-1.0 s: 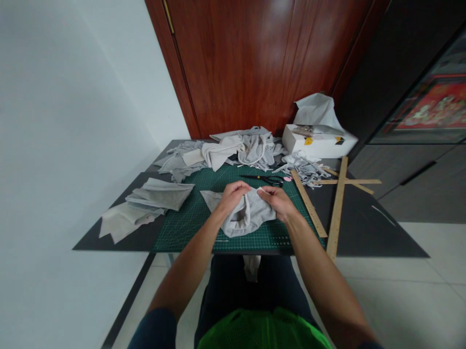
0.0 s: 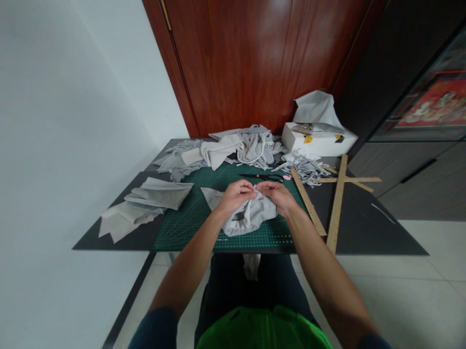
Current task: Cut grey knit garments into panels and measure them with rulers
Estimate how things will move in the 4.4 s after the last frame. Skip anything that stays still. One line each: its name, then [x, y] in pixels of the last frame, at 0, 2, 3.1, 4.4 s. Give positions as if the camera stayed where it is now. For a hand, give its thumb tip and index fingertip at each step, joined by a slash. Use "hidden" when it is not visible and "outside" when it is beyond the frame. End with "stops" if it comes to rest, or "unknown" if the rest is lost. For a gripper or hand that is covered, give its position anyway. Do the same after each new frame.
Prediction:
grey knit fabric panel: [245, 214] [249, 190] [250, 207] [245, 206]
left hand: [259, 195]/[254, 190] [196, 174]/[193, 163] [175, 162]/[170, 152] [207, 181]/[208, 176]

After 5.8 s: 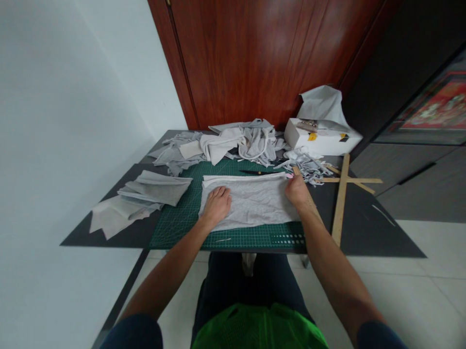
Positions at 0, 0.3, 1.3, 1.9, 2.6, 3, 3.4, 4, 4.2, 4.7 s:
short wooden ruler: [306, 191] [306, 191] [306, 191] [309, 198] [254, 205] [243, 213] [241, 214] [306, 190] [309, 191] [310, 195]
left hand: [229, 197]/[231, 191] [230, 196]/[231, 189] [233, 189]/[234, 181] [241, 198]/[242, 194] [206, 193]/[210, 192] [200, 211]/[209, 204] [200, 211]/[209, 204] [213, 199]/[218, 197] [216, 198]/[222, 195] [278, 194]/[285, 189]
right hand: [290, 179]/[289, 178] [291, 181]/[291, 176] [257, 210]/[258, 208] [300, 193]/[303, 187] [254, 205]/[244, 202] [241, 215]/[233, 213] [241, 214]/[235, 214] [300, 187]/[301, 182] [303, 188]/[305, 185] [326, 198]/[330, 194]

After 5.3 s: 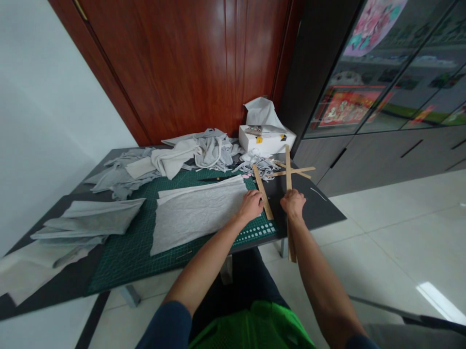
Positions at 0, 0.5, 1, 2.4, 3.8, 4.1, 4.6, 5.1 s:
long wooden ruler: [290, 199] [235, 198] [210, 205] [228, 198] [232, 208] [234, 206] stops
left hand: [261, 201]/[265, 197] [226, 193]/[228, 192] [210, 197]/[211, 200] [211, 204]/[217, 204] [207, 220]/[211, 218] stops
right hand: [286, 197]/[287, 194] [249, 202]/[242, 190] [235, 207]/[225, 196] [217, 203]/[219, 210] [245, 207]/[239, 202] [258, 202]/[254, 202] stops

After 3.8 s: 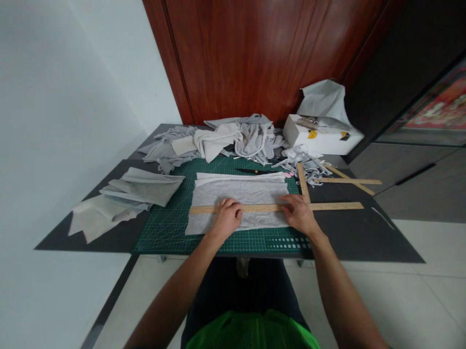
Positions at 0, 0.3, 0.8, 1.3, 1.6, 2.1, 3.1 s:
long wooden ruler: [275, 207] [277, 204] [280, 201] [280, 201] [279, 201] [284, 199] [327, 204]
left hand: [239, 210]/[243, 209] [239, 209]/[242, 207] [238, 208]/[240, 205] [238, 208]/[241, 205] [238, 208]/[241, 205] [237, 207]/[240, 198] [228, 191]/[235, 190]
right hand: [282, 207]/[277, 200] [298, 205]/[293, 204] [299, 208]/[294, 202] [300, 207]/[293, 202] [296, 210]/[291, 200] [301, 205]/[296, 200] [293, 186]/[289, 183]

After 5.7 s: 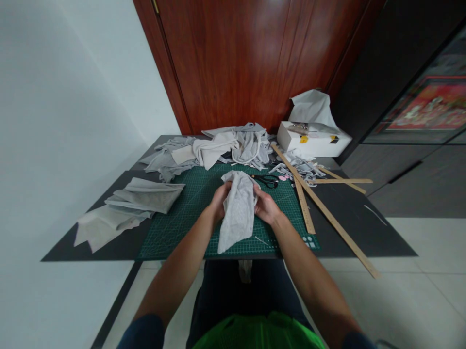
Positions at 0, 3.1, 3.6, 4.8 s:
left hand: [237, 182]/[240, 186] [173, 224]/[176, 209] [237, 187]/[239, 187] [247, 189]/[247, 181]
right hand: [250, 187]/[245, 191] [298, 212]/[299, 203] [277, 184]/[278, 180] [266, 186]/[264, 180]

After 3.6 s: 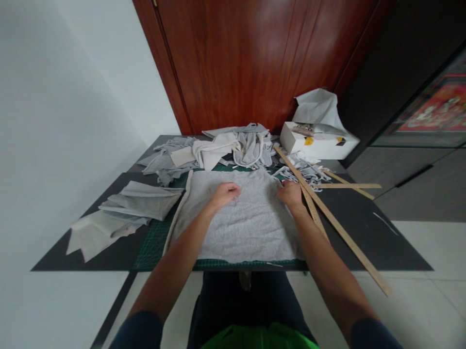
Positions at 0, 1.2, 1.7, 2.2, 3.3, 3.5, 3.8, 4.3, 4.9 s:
black scissors: hidden [266, 184] [278, 180] [269, 174] [221, 198] [219, 200] stops
left hand: [238, 192]/[240, 192] [249, 194]/[249, 185] [249, 193]/[249, 184] [260, 176]/[263, 178] [224, 188]/[226, 191] [221, 191]/[223, 195] [217, 190]/[216, 191] [210, 199]/[212, 197] [216, 265]/[215, 260]
right hand: [281, 189]/[281, 184] [269, 190]/[267, 183] [283, 189]/[286, 175] [272, 186]/[273, 181] [274, 191]/[272, 181] [253, 201]/[248, 194] [255, 201]/[252, 193] [283, 203]/[279, 194] [249, 244]/[247, 246]

